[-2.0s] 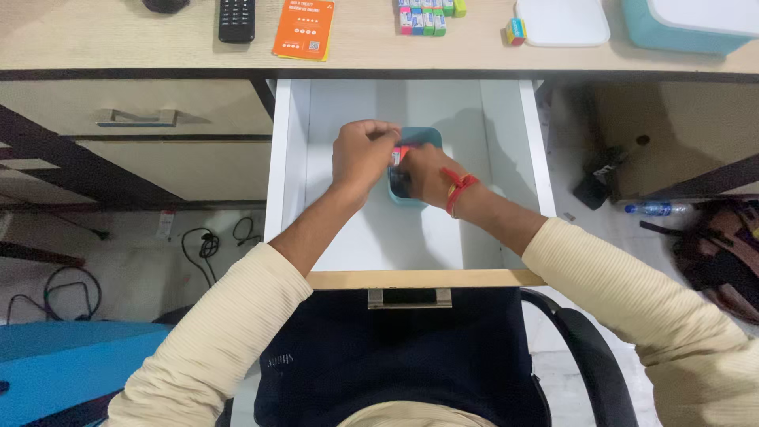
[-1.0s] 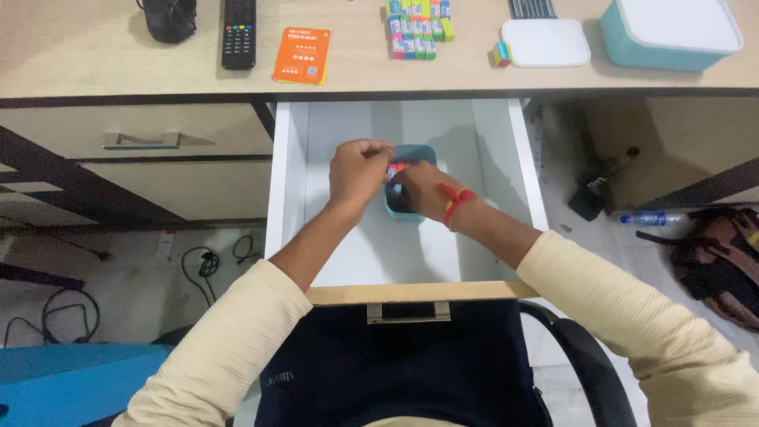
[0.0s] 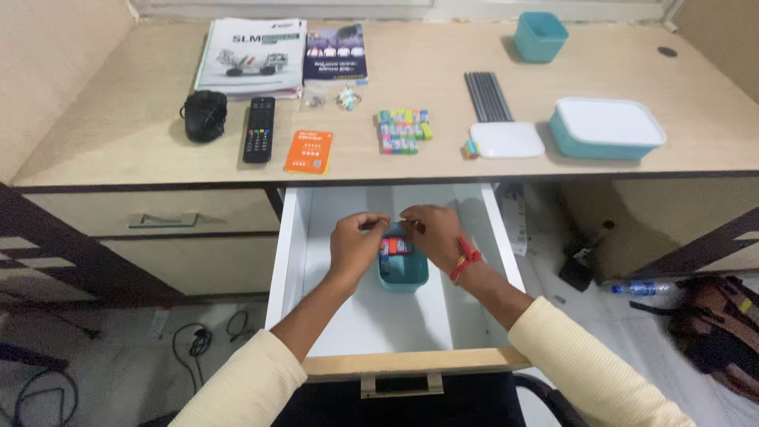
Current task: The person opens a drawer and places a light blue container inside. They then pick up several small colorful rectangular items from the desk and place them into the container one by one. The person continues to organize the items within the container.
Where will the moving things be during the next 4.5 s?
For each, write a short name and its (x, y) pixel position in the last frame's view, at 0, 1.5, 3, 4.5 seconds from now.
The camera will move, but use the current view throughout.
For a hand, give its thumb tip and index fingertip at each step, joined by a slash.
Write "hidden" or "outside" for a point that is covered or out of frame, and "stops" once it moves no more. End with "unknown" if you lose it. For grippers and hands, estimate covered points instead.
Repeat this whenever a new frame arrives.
small green wrapped eraser: (413, 146) (413, 146) (427, 158) (416, 192)
left hand: (384, 221)/(388, 221) (387, 165)/(372, 136) (417, 191)/(411, 144) (403, 204)/(403, 182)
right hand: (406, 225)/(403, 214) (412, 174)/(424, 115) (441, 180)/(440, 137) (424, 192)/(426, 178)

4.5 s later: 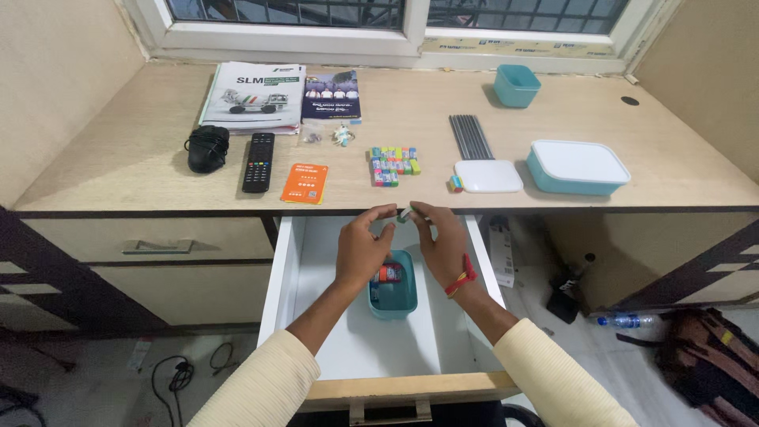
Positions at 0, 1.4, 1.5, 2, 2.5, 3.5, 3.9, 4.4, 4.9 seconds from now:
small green wrapped eraser: (406, 215) (385, 244) (385, 248) (386, 251) (386, 258) (387, 278) stops
left hand: (394, 227)/(394, 208) (385, 230)/(385, 228) (387, 233)/(385, 231) (387, 239)/(386, 236) (384, 245)/(385, 239) (379, 236)/(382, 231) stops
right hand: (413, 216)/(414, 203) (389, 257)/(390, 232) (391, 261)/(390, 237) (393, 265)/(394, 245) (391, 272)/(395, 253) (401, 282)/(397, 276) (393, 282)/(392, 279) (396, 278)/(391, 275) (394, 279)/(397, 277)

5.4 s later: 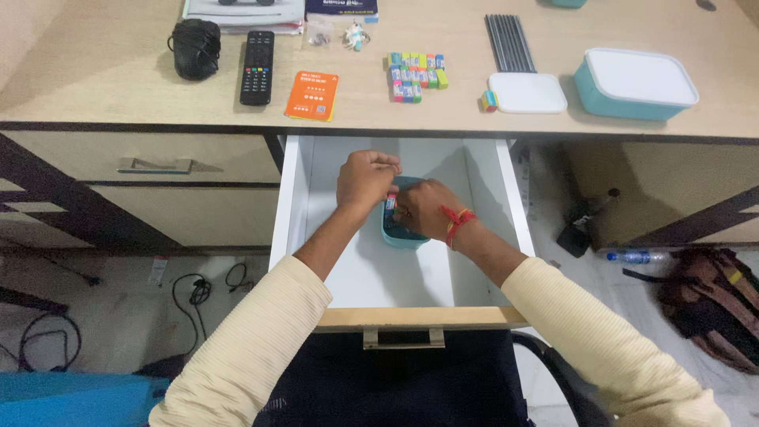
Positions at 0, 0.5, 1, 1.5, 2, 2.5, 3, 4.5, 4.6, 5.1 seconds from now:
small green wrapped eraser: (416, 93) (416, 93) (417, 98) (418, 104) (420, 104) (423, 114) (424, 128) (414, 133) (412, 139) (412, 157)
left hand: (393, 170)/(397, 165) (396, 163)/(400, 158) (418, 114)/(416, 104) (403, 103)/(413, 68) (405, 121)/(413, 66) (413, 133)/(420, 90) (413, 144)/(413, 118) (406, 128)/(410, 125) (406, 133)/(408, 130) (409, 148)/(408, 147)
right hand: (399, 215)/(408, 216) (399, 206)/(402, 204) (421, 148)/(430, 151) (432, 113)/(423, 93) (442, 128)/(421, 108) (434, 137)/(422, 126) (432, 138)/(423, 127) (414, 148)/(416, 144) (414, 157)/(415, 149) (416, 175)/(417, 144)

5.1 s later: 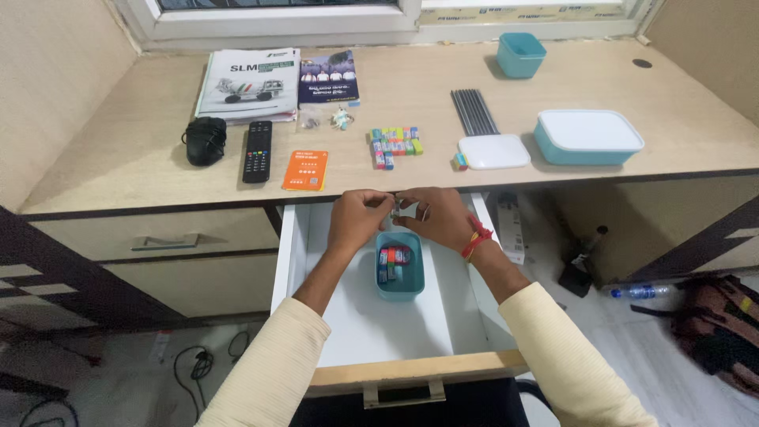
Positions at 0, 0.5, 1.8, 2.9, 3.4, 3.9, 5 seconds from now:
small green wrapped eraser: (395, 209) (393, 235) (397, 262) (393, 266) (398, 274) stops
left hand: (392, 201)/(392, 200) (391, 227)/(391, 230) (385, 226)/(388, 231) (382, 224)/(387, 231) (391, 208)/(391, 208) (394, 187)/(396, 183) (393, 179)/(388, 150)
right hand: (400, 224)/(399, 197) (399, 246)/(400, 230) (405, 272)/(407, 267) (395, 270)/(405, 268) (396, 237)/(402, 236) (402, 211)/(397, 207) (400, 173)/(394, 157)

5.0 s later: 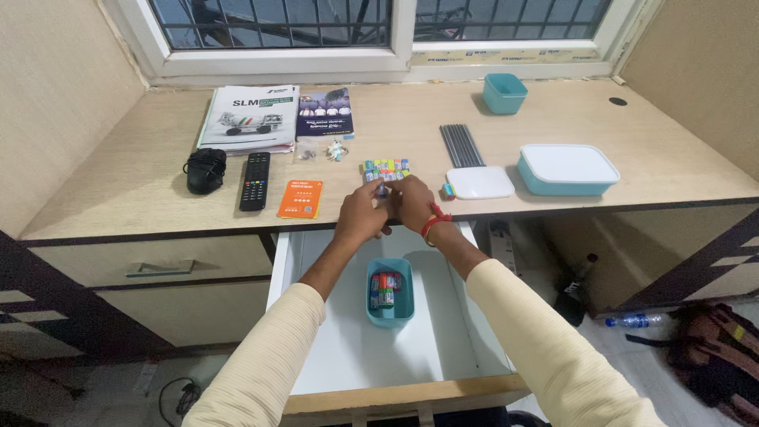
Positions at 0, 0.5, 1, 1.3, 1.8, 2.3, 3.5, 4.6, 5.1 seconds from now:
small blue wrapped eraser: (383, 190) (389, 196) (394, 201) (396, 207) (396, 218) (395, 225) (396, 270) (396, 288) (397, 291)
left hand: (385, 206)/(381, 178) (389, 214)/(389, 186) (386, 213)/(387, 192) (387, 216)/(389, 196) (389, 220)/(389, 211) (388, 222)/(390, 221) (392, 266)/(392, 264) (388, 273)/(384, 269) (385, 269)/(381, 271)
right hand: (393, 200)/(387, 185) (397, 203)/(394, 194) (411, 208)/(395, 192) (395, 223)/(398, 209) (403, 221)/(403, 210) (399, 231)/(396, 234) (402, 286)/(404, 267) (407, 290)/(406, 285) (406, 288)/(406, 282)

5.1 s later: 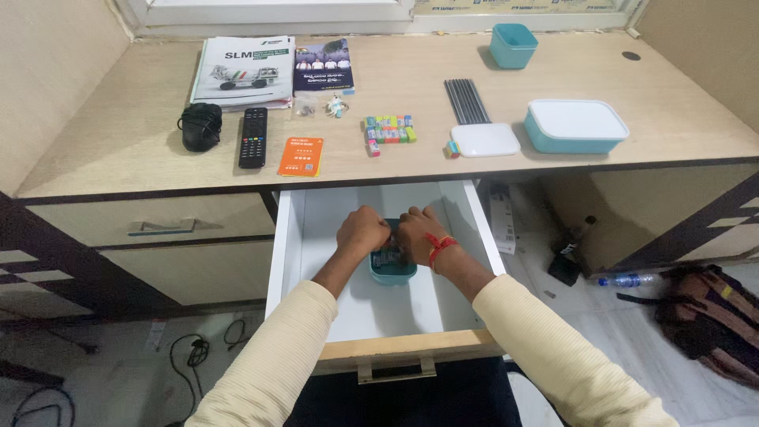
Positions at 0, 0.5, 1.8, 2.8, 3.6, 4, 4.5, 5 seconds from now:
white plastic lid: (485, 139) (485, 139) (489, 157) (395, 100) (339, 134) (338, 146) (332, 141) (331, 136)
left hand: (385, 232)/(381, 234) (388, 217)/(388, 219) (459, 171)/(452, 157) (405, 147)/(395, 115) (345, 173)/(359, 147) (340, 178)/(355, 160) (345, 167)/(351, 157) (373, 166)/(360, 149)
right hand: (407, 251)/(407, 245) (397, 246)/(398, 239) (502, 181)/(488, 165) (417, 100)/(414, 112) (359, 127)/(369, 134) (377, 117)/(384, 122) (426, 114)/(428, 118) (404, 137)/(399, 134)

